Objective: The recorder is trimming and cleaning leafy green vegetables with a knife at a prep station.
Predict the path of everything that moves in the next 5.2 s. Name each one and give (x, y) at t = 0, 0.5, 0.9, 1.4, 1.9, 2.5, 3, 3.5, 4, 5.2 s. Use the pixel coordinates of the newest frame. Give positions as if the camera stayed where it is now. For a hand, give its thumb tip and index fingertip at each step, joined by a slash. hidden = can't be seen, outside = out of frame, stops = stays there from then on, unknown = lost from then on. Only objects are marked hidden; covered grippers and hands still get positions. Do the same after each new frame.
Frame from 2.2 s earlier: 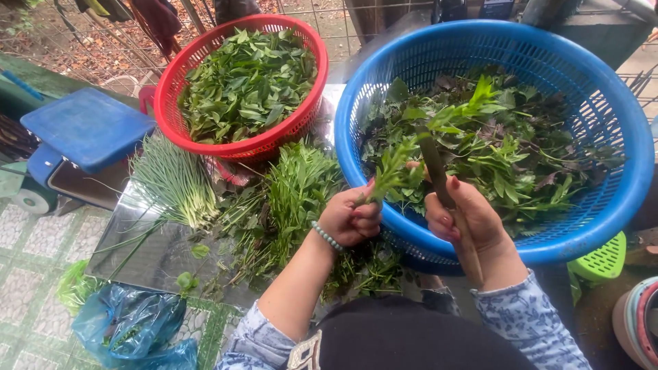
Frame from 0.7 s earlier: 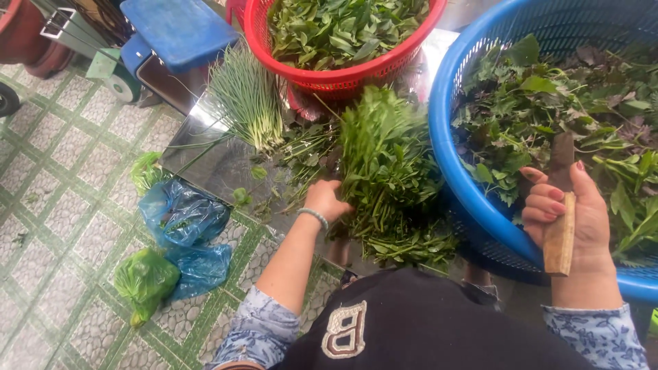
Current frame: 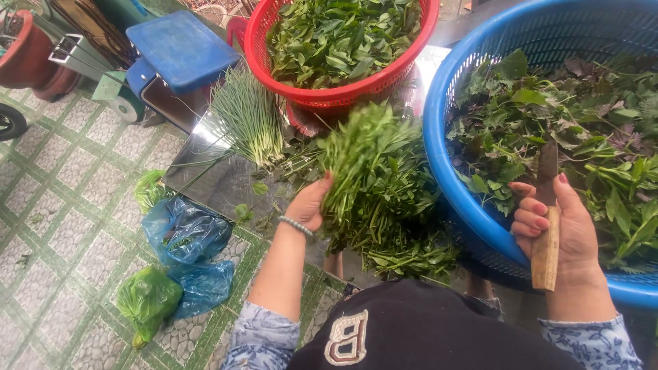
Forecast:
wooden-handled knife: (547, 216) (523, 219) (428, 216) (422, 195) (540, 155) (409, 209) (415, 192) (453, 231) (455, 202) (467, 257)
large bunch of leafy greens: (355, 152) (310, 133) (334, 134) (333, 126) (357, 127) (309, 124) (319, 123) (346, 127) (370, 130) (422, 147)
left hand: (331, 178)/(336, 178) (341, 190)/(329, 163) (354, 198)/(346, 169) (358, 185)/(354, 161) (374, 174)/(365, 149) (333, 167)/(323, 152) (338, 160)/(331, 147) (351, 164)/(352, 153) (389, 192)/(383, 162) (418, 218)/(427, 189)
right hand: (563, 175)/(518, 186) (538, 182)/(483, 187) (402, 171)/(386, 148) (406, 145)/(398, 141) (579, 123)/(520, 130) (396, 173)/(386, 165) (413, 179)/(394, 152) (446, 249)/(440, 212) (439, 179)/(421, 152) (435, 212)/(418, 188)

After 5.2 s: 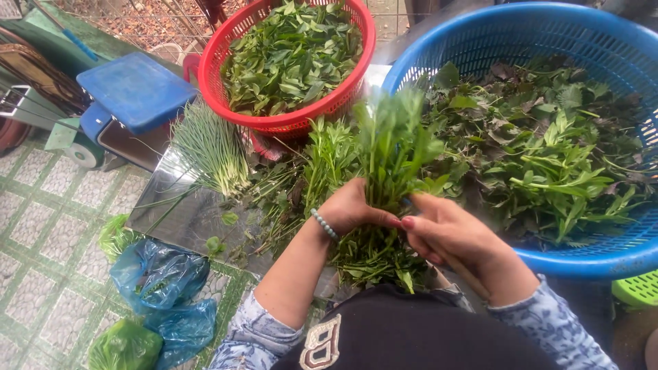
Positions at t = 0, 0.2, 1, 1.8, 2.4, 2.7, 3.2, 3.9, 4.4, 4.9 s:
wooden-handled knife: (444, 257) (438, 254) (428, 224) (540, 190) (474, 220) (432, 257) (422, 250) (505, 193) (492, 202) (444, 264)
large bunch of leafy greens: (393, 154) (404, 160) (465, 142) hidden hidden hidden hidden hidden hidden hidden
small bunch of green sprigs: hidden hidden hidden hidden (349, 157) (377, 169) (405, 205) hidden hidden hidden
bunch of leafy green stems: hidden hidden hidden hidden hidden hidden hidden (342, 172) (336, 160) (404, 163)
left hand: (396, 224)/(403, 194) (395, 233)/(400, 215) (407, 194)/(400, 181) (407, 275)/(404, 244) (330, 202)/(333, 198) (345, 215)/(355, 215) (374, 221)/(379, 219) (337, 222)/(327, 202) (316, 197)/(314, 194) (335, 199)/(345, 191)
right hand: (409, 216)/(393, 194) (402, 229)/(388, 208) (411, 170)/(409, 189) (556, 145)/(527, 163) (470, 188)/(437, 192) (401, 227)/(377, 215) (409, 181)/(403, 185) (520, 149)/(485, 166) (502, 158)/(472, 175) (398, 227)/(370, 188)

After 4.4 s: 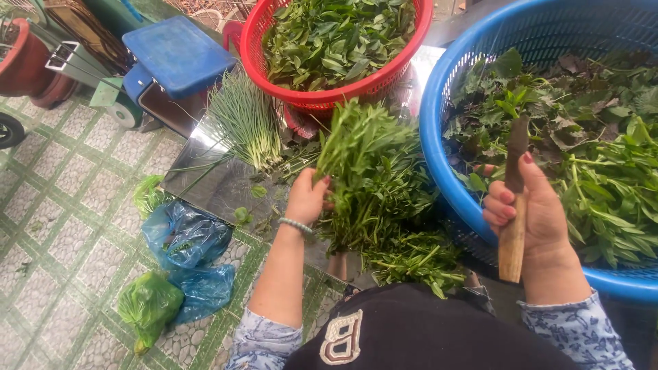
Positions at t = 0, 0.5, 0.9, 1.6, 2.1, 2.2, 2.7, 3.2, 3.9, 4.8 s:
wooden-handled knife: (514, 198) (460, 256) (462, 251) (585, 144) (515, 189) (507, 190) (494, 196) (489, 199) (436, 262) (577, 191)
bunch of leafy green stems: (352, 144) (425, 151) (460, 165) (444, 259) hidden hidden hidden hidden hidden hidden
thin green sprig: hidden hidden hidden hidden hidden hidden (349, 179) (349, 189) (359, 191) hidden
left hand: (329, 180)/(327, 177) (352, 182)/(362, 175) (371, 197)/(382, 188) (433, 255)/(426, 228) (355, 227)/(334, 211) (356, 220)/(334, 207) (347, 211)/(339, 203) (344, 210)/(335, 196) (353, 207)/(355, 202) (378, 214)/(357, 207)
right hand: (530, 153)/(495, 168) (418, 214)/(388, 174) (427, 201)/(411, 148) (613, 115)/(586, 143) (529, 147)/(509, 167) (518, 150)/(500, 169) (500, 158)/(489, 177) (489, 160)/(482, 179) (393, 227)/(377, 207) (613, 167)/(584, 184)

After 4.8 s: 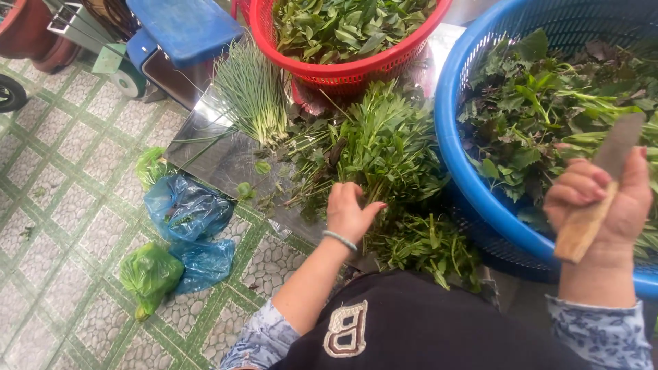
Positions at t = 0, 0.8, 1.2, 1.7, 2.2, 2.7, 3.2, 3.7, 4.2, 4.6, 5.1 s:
wooden-handled knife: (599, 188) (448, 223) (455, 243) (570, 171) (478, 205) (497, 203) (445, 228) (529, 176) (440, 171) (592, 158) (566, 196)
bunch of long green sprigs: hidden (368, 114) (399, 135) (399, 133) (432, 142) (437, 163) (426, 136) (436, 134) (426, 206) (430, 236) hidden
left hand: (388, 206)/(366, 198) (342, 174)/(344, 167) (376, 179)/(384, 180) (391, 178)/(390, 179) (417, 189)/(418, 185) (411, 184)/(423, 192) (399, 171)/(409, 180) (399, 176)/(400, 183) (399, 211)/(403, 212) (420, 245)/(408, 232) (379, 221)/(360, 211)
right hand: (641, 165)/(608, 181) (448, 197)/(414, 185) (410, 206)/(395, 172) (604, 148)/(536, 153) (498, 150)/(479, 147) (517, 180)/(468, 176) (439, 194)/(410, 183) (557, 143)/(494, 138) (446, 179)/(444, 153) (629, 129)/(550, 139) (603, 159)/(539, 165)

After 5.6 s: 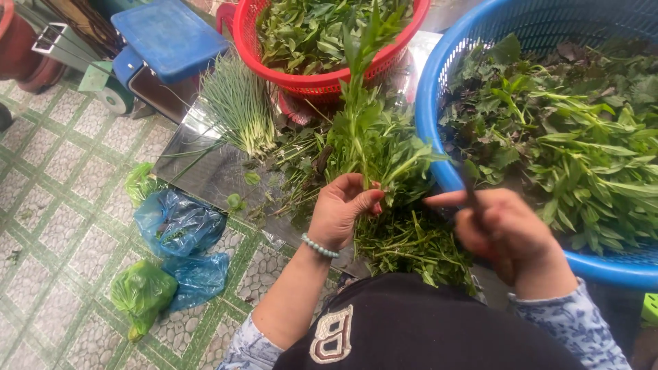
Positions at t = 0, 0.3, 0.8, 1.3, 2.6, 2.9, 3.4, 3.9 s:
wooden-handled knife: (481, 214) (450, 205) (534, 153) (445, 214) (547, 164) (574, 185) (541, 195) (527, 198)
bunch of long green sprigs: (368, 128) (395, 148) (414, 137) (427, 138) (434, 211) hidden hidden hidden
bunch of leafy green stems: hidden hidden hidden hidden hidden hidden (351, 157) (330, 106)
left hand: (375, 195)/(371, 186) (373, 199)/(371, 191) (407, 193)/(404, 186) (409, 200)/(404, 197) (413, 226)/(411, 218) (383, 216)/(375, 207) (350, 190)/(334, 180) (322, 158)/(327, 158)
right hand: (507, 198)/(443, 194) (453, 190)/(419, 157) (563, 113)/(515, 118) (429, 192)/(418, 162) (579, 123)/(553, 145) (611, 149)/(546, 155) (572, 153)/(520, 164) (554, 157)/(508, 169)

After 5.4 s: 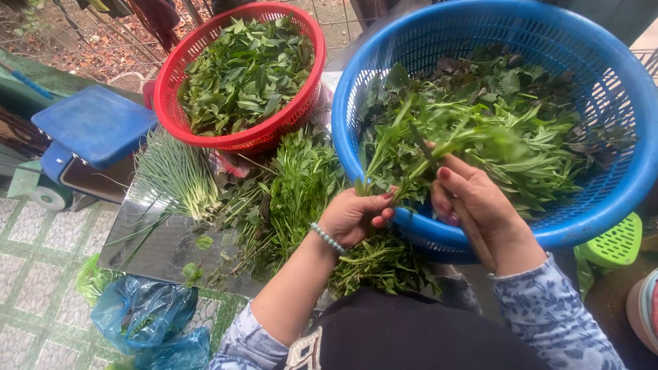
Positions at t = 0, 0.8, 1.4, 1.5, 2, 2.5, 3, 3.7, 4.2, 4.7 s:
wooden-handled knife: (452, 197) (433, 223) (472, 166) (502, 162) (452, 266) (467, 236) (464, 245) (412, 234) (424, 214) (411, 224)
bunch of leafy green stems: (401, 152) (420, 173) (399, 182) (395, 181) (398, 215) hidden hidden hidden hidden hidden
small bunch of green sprigs: hidden hidden hidden hidden hidden hidden (318, 200) (386, 178) (384, 161) (377, 165)
left hand: (386, 194)/(392, 190) (395, 218)/(399, 210) (389, 198)/(400, 197) (386, 195)/(396, 193) (381, 235)/(389, 227) (336, 246)/(314, 236) (311, 237)/(308, 236) (328, 219)/(326, 208) (343, 202)/(339, 193) (364, 194)/(358, 183)
right hand: (444, 168)/(424, 154) (421, 199)/(405, 190) (481, 129)/(463, 139) (518, 122)/(494, 145) (425, 223)/(412, 204) (454, 198)/(440, 202) (449, 203)/(434, 207) (395, 217)/(377, 178) (409, 169)/(406, 146) (395, 193)/(382, 169)

